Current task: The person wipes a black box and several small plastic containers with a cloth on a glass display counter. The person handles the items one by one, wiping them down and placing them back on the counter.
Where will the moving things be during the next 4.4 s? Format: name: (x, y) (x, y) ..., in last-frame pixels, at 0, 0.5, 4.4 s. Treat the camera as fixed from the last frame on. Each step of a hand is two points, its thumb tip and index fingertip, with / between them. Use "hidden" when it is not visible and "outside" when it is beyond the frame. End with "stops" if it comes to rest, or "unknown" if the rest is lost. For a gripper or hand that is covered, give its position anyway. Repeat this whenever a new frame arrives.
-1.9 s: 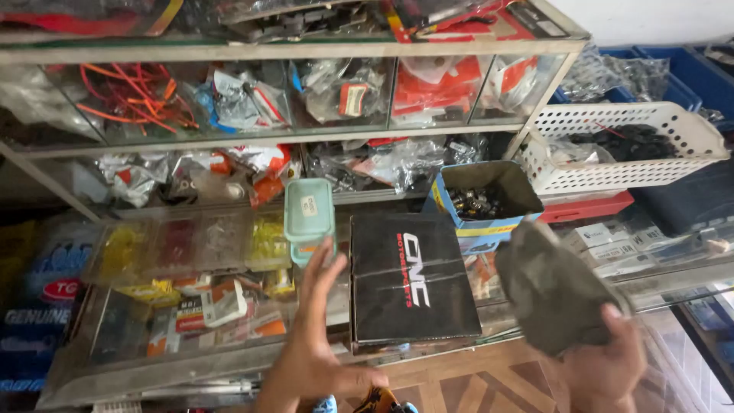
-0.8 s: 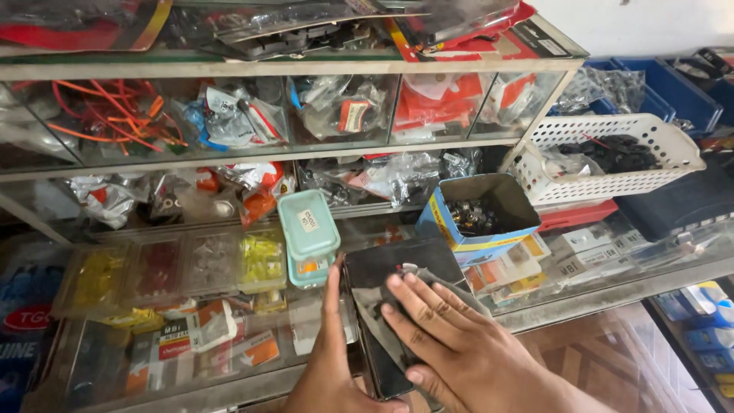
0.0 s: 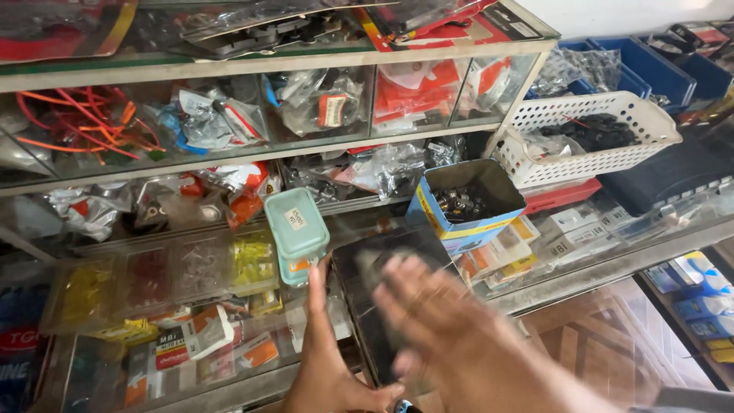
grey wiping cloth: (392, 287) (368, 286) hidden
left hand: (399, 383)/(310, 265) (393, 359)/(314, 271) unknown
right hand: (397, 358)/(383, 283) (357, 380)/(343, 297) unknown

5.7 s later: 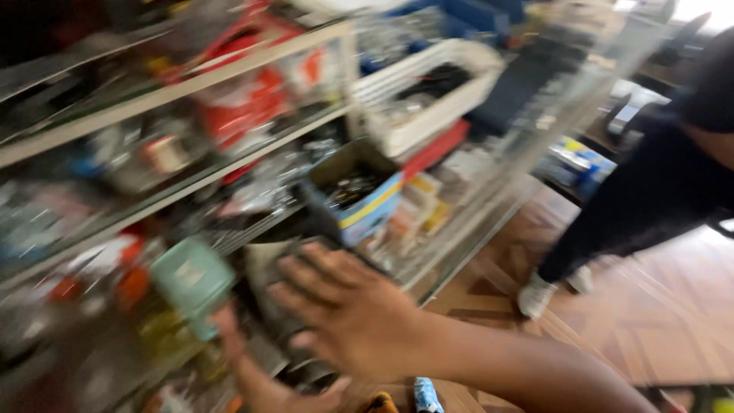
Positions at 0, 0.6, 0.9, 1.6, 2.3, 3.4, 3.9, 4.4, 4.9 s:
black CNC Motorsports box: (304, 310) (317, 304) (306, 314) (299, 315) (315, 308) (312, 308) (295, 304) stops
grey wiping cloth: (281, 287) (263, 329) (305, 288) (280, 299) (318, 320) (280, 317) (275, 302) (270, 276) (308, 299)
left hand: (336, 382)/(223, 309) (333, 377)/(220, 313) (343, 379)/(219, 318) (339, 382)/(216, 313) (342, 384)/(225, 313) (357, 377)/(234, 308) (344, 380)/(218, 320) stops
right hand: (304, 339)/(282, 283) (283, 388)/(246, 322) (315, 323)/(281, 267) (305, 345)/(273, 286) (362, 376)/(306, 321) (312, 349)/(269, 335) (317, 344)/(270, 307) (276, 304)/(240, 257) (344, 320)/(304, 288)

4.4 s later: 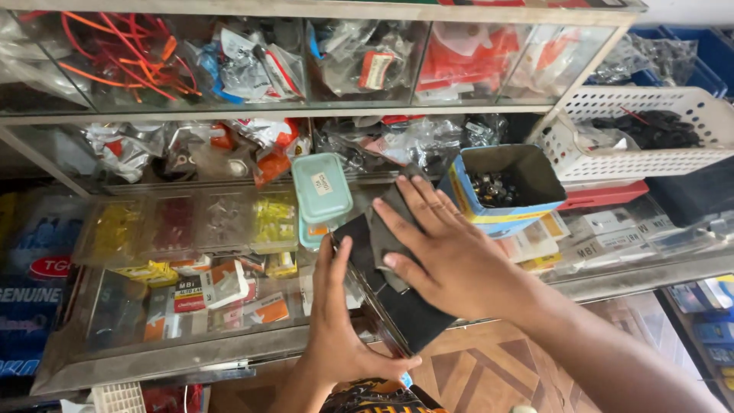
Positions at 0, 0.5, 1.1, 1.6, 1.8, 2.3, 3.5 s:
black CNC Motorsports box: (404, 273) (404, 274) (399, 275) (396, 273) (397, 277) (419, 269) (425, 299)
grey wiping cloth: (399, 235) (431, 281) (399, 270) (411, 284) (396, 256) (431, 269) (493, 269)
left hand: (416, 360)/(341, 242) (413, 364)/(334, 247) (418, 360)/(333, 251) (422, 355)/(343, 256) (423, 354)/(336, 256) (421, 344)/(345, 268) (400, 368)/(376, 259)
right hand: (392, 264)/(382, 203) (455, 321)/(434, 269) (378, 240)/(367, 189) (397, 271)/(380, 213) (379, 274)/(370, 210) (405, 258)/(400, 198) (463, 378)/(466, 324)

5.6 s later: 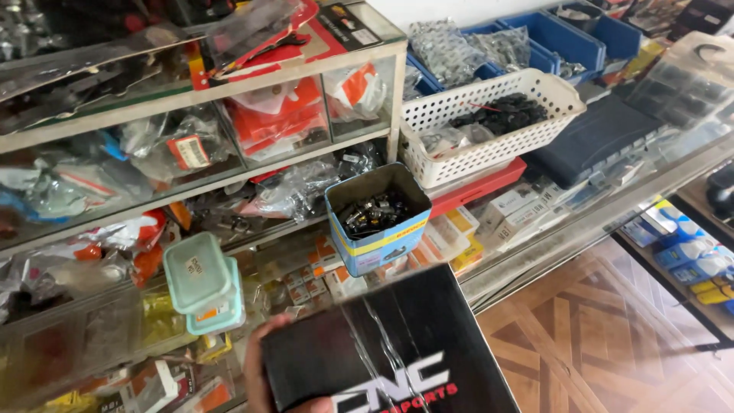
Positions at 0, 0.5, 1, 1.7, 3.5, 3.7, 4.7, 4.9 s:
black CNC Motorsports box: (384, 361) (405, 376) (442, 355) (557, 320) hidden hidden hidden hidden
grey wiping cloth: hidden hidden hidden (475, 318) (600, 216) (556, 239) (426, 310) (412, 279)
open blue box with yellow stripe holding small parts: (377, 218) (377, 218) (377, 218) (377, 218) (380, 300) (368, 303) (371, 315) (371, 320)
left hand: (325, 393)/(284, 319) (324, 326)/(329, 324) (374, 386)/(347, 307) (531, 343)/(535, 285) (356, 349)/(306, 276) (330, 357)/(295, 282) (331, 354)/(272, 287) (333, 357)/(269, 293)

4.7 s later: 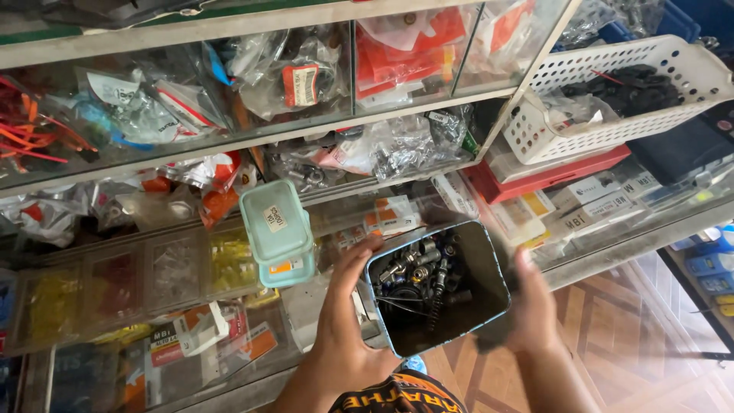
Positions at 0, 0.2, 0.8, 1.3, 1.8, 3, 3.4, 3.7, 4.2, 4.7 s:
grey wiping cloth: (499, 293) (490, 257) (464, 229) (461, 301) (589, 275) (634, 232) (577, 243) (513, 256) (506, 225) (418, 279)
open blue box with yellow stripe holding small parts: (438, 287) (439, 293) (438, 297) (400, 259) (498, 237) (632, 182) stops
mint green lidded container with small price sticker: (275, 220) (275, 220) (275, 220) (275, 220) (275, 220) (275, 220) (288, 206) (353, 209) (402, 258) (405, 268)
left hand: (419, 332)/(367, 250) (420, 335)/(365, 257) (420, 338)/(379, 248) (395, 321)/(352, 223) (490, 287)/(451, 192) (535, 258)/(528, 238) (326, 220)/(250, 193) (379, 237)/(344, 209) (396, 305)/(378, 192) (399, 301)/(386, 194)
right hand: (524, 250)/(489, 237) (530, 268)/(484, 253) (514, 221)/(449, 221) (483, 278)/(456, 261) (578, 267)/(570, 243) (639, 231)/(631, 216) unknown

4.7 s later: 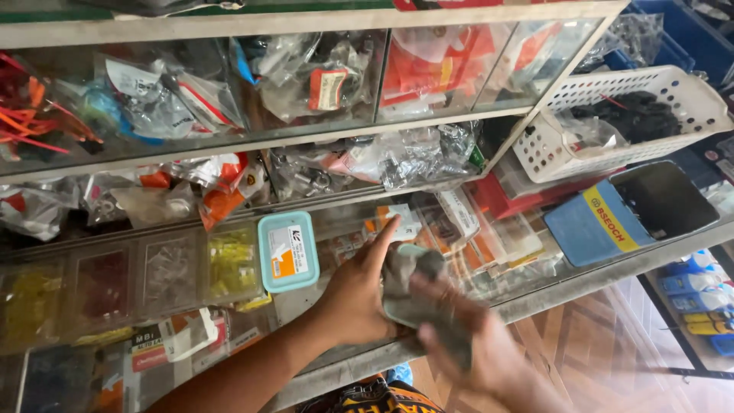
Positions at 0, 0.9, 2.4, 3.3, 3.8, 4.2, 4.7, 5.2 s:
grey wiping cloth: (422, 301) (426, 263) (456, 288) (460, 340) (546, 304) (595, 299) (555, 287) (698, 335)
mint green lidded container with small price sticker: (407, 287) (411, 283) (412, 275) (433, 291) (481, 310) (526, 306) (529, 342) (618, 336)
left hand: (400, 321)/(393, 212) (410, 319)/(396, 227) (410, 319)/(402, 227) (454, 344)/(426, 241) (520, 357)/(481, 262) (564, 344)/(523, 260) (561, 364)/(508, 289) (687, 376)/(656, 293)
right hand: (427, 326)/(417, 282) (421, 282)/(426, 261) (447, 289)/(452, 270) (473, 303)/(438, 276) (509, 289)/(507, 310) (578, 332)/(568, 273) (599, 331)/(521, 273) (665, 338)/(626, 295)

